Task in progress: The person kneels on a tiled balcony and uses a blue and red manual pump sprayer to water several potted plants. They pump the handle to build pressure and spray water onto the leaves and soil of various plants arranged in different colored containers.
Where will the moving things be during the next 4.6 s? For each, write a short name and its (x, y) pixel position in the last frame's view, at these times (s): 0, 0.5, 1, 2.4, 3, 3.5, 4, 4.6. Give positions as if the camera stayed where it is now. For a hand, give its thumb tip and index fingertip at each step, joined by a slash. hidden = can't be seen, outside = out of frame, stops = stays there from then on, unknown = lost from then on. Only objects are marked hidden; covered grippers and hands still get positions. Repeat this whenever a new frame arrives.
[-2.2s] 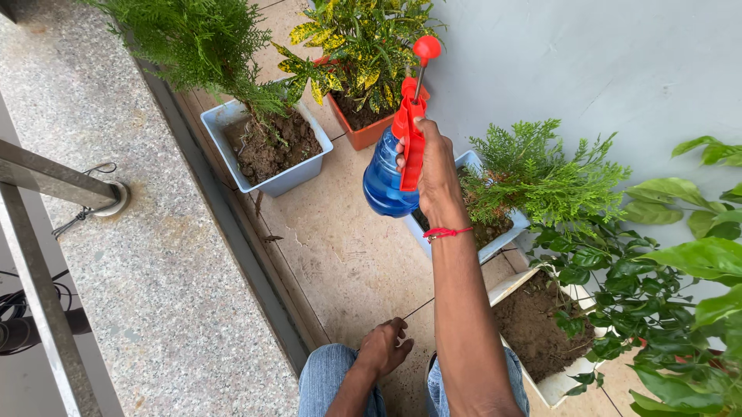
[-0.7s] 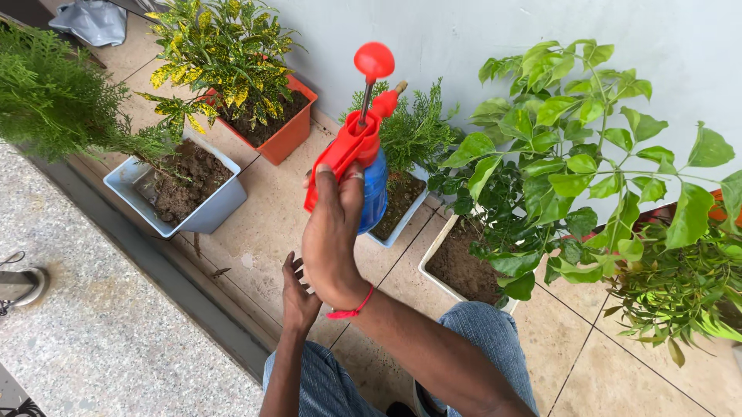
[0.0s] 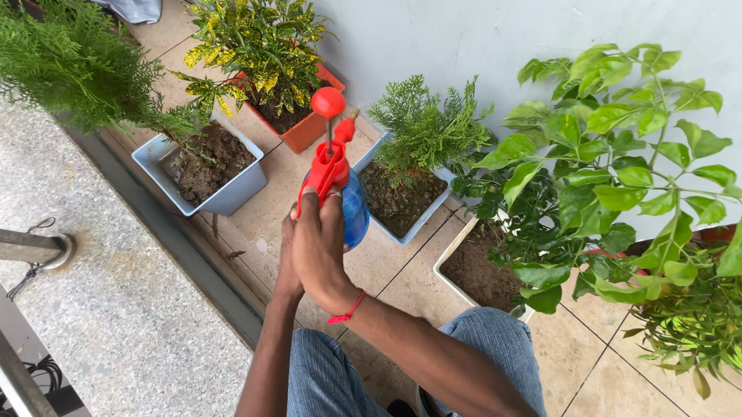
blue and red pump sprayer: (337, 188) (317, 210) (347, 208) (350, 177) (348, 186) (354, 178) (351, 178) (372, 144)
left hand: (336, 241)/(303, 201) (268, 190)/(262, 170) (330, 101)/(311, 87) (373, 111)/(371, 83) (364, 93)/(363, 66) (373, 113)/(372, 93) (358, 98)/(355, 78) (290, 173)/(268, 149)
right hand: (308, 191)/(302, 203) (323, 194)/(316, 221) (341, 197)/(344, 223) (366, 174)/(349, 198) (364, 172)/(359, 209) (374, 164)/(364, 198) (371, 160)/(362, 195) (388, 151)/(371, 161)

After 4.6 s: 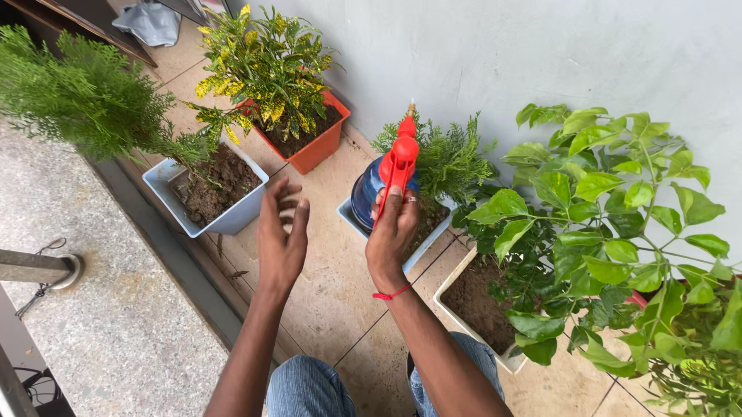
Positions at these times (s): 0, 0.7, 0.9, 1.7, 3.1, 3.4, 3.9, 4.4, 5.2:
blue and red pump sprayer: (385, 181) (373, 191) (360, 209) (339, 252) (377, 267) (368, 273) (362, 285) (362, 282) (362, 262)
left hand: (306, 203)/(287, 180) (343, 257)/(306, 225) (341, 270)/(302, 239) (335, 282)/(312, 254) (358, 294)/(357, 271) (352, 306)/(349, 279) (351, 322)/(341, 291) (352, 318)/(338, 285) (351, 303)/(340, 262)
right hand: (399, 188)/(383, 196) (379, 196)/(366, 208) (371, 195)/(360, 220) (329, 249)/(321, 267) (365, 255)/(352, 269) (354, 260)/(356, 262) (368, 259)/(360, 262) (370, 254)/(361, 265) (360, 242)/(364, 234)

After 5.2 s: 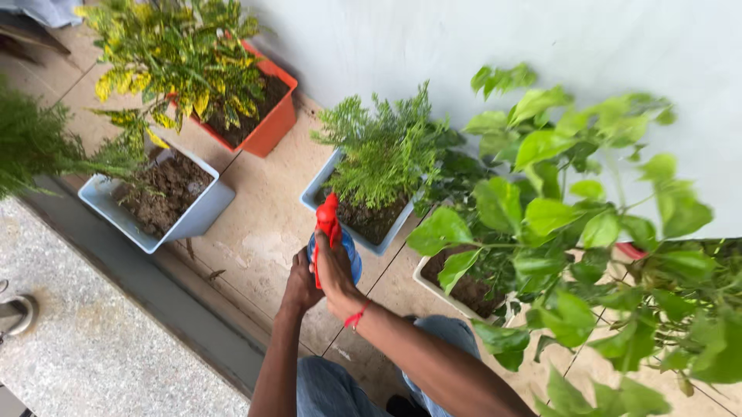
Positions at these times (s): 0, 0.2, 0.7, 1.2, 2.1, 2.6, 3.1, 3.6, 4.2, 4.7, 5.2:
blue and red pump sprayer: (333, 241) (332, 248) (504, 373) outside outside outside outside outside outside outside outside
left hand: (334, 279)/(314, 240) (343, 307)/(296, 250) outside/(431, 321) outside outside outside outside outside outside outside outside
right hand: (320, 227)/(325, 216) (335, 248)/(322, 269) (542, 401)/outside outside outside outside outside outside outside outside outside

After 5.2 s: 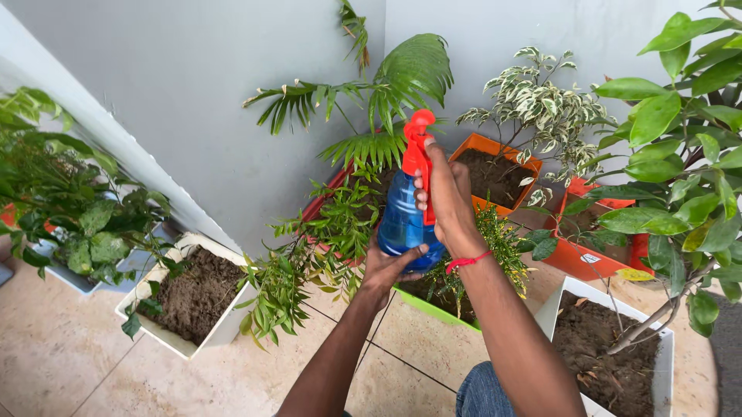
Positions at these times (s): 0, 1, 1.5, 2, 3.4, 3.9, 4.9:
blue and red pump sprayer: (409, 197) (346, 193) (379, 197) (403, 200) (340, 225) (315, 207) (256, 288)
left hand: (426, 252)/(390, 224) (368, 238)/(343, 232) (395, 244)/(369, 236) (417, 242)/(387, 236) (341, 220)/(312, 182) (351, 245)/(284, 186) (268, 304)/(251, 282)
right hand: (431, 140)/(422, 173) (325, 154)/(335, 171) (370, 166)/(370, 175) (402, 166)/(403, 177) (317, 182)/(329, 205) (284, 171)/(311, 201) (228, 264)/(228, 277)

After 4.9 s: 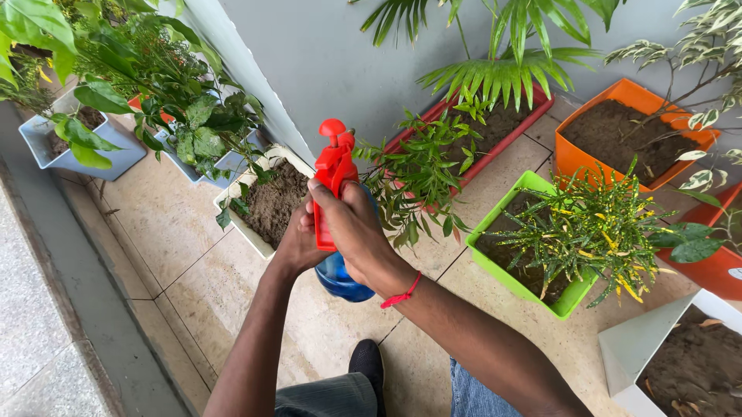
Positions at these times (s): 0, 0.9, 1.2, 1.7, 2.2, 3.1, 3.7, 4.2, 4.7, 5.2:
blue and red pump sprayer: (340, 214) (371, 228) (376, 224) (358, 207) (375, 184) (515, 214) (557, 243) (542, 261) (507, 239) (450, 216)
left hand: (348, 232)/(334, 205) (383, 246)/(374, 218) (392, 244)/(371, 199) (370, 253)/(363, 202) (311, 261)/(325, 184) (539, 205)/(529, 221) (613, 206)/(562, 244) (581, 211)/(541, 259) (530, 184)/(515, 236) (462, 159)/(453, 211)
right hand: (316, 184)/(315, 198) (345, 214)/(353, 223) (374, 209)/(388, 214) (349, 271)/(393, 182) (363, 245)/(420, 162) (474, 260)/(539, 187) (499, 260)/(574, 227) (486, 276)/(543, 257) (468, 269)/(510, 222) (417, 251)/(454, 203)

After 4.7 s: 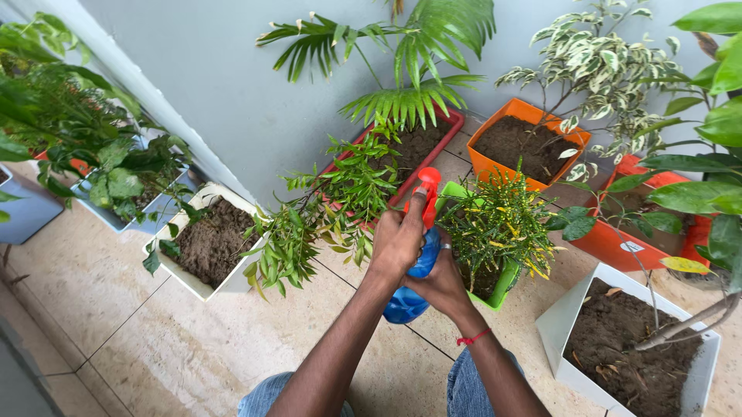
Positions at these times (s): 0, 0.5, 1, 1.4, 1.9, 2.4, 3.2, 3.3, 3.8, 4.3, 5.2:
blue and red pump sprayer: (417, 243) (363, 231) (307, 267) (265, 297) (199, 334) (141, 321) (123, 326) (124, 326) (125, 326) (120, 326) (127, 293)
left hand: (421, 191)/(420, 238) (358, 177)/(362, 224) (284, 216)/(294, 262) (237, 256)/(253, 293) (130, 310)/(183, 345) (55, 320)/(120, 339) (50, 327)/(93, 336) (47, 332)/(90, 337) (48, 336)/(88, 342) (42, 336)/(86, 342) (53, 313)/(85, 301)
right hand: (393, 278)/(422, 230) (341, 269)/(370, 220) (289, 306)/(320, 254) (251, 337)/(273, 287) (199, 382)/(219, 311) (158, 368)/(170, 291) (140, 373)/(156, 303) (142, 375)/(157, 303) (142, 376)/(160, 301) (140, 378)/(161, 298) (152, 342)/(167, 269)

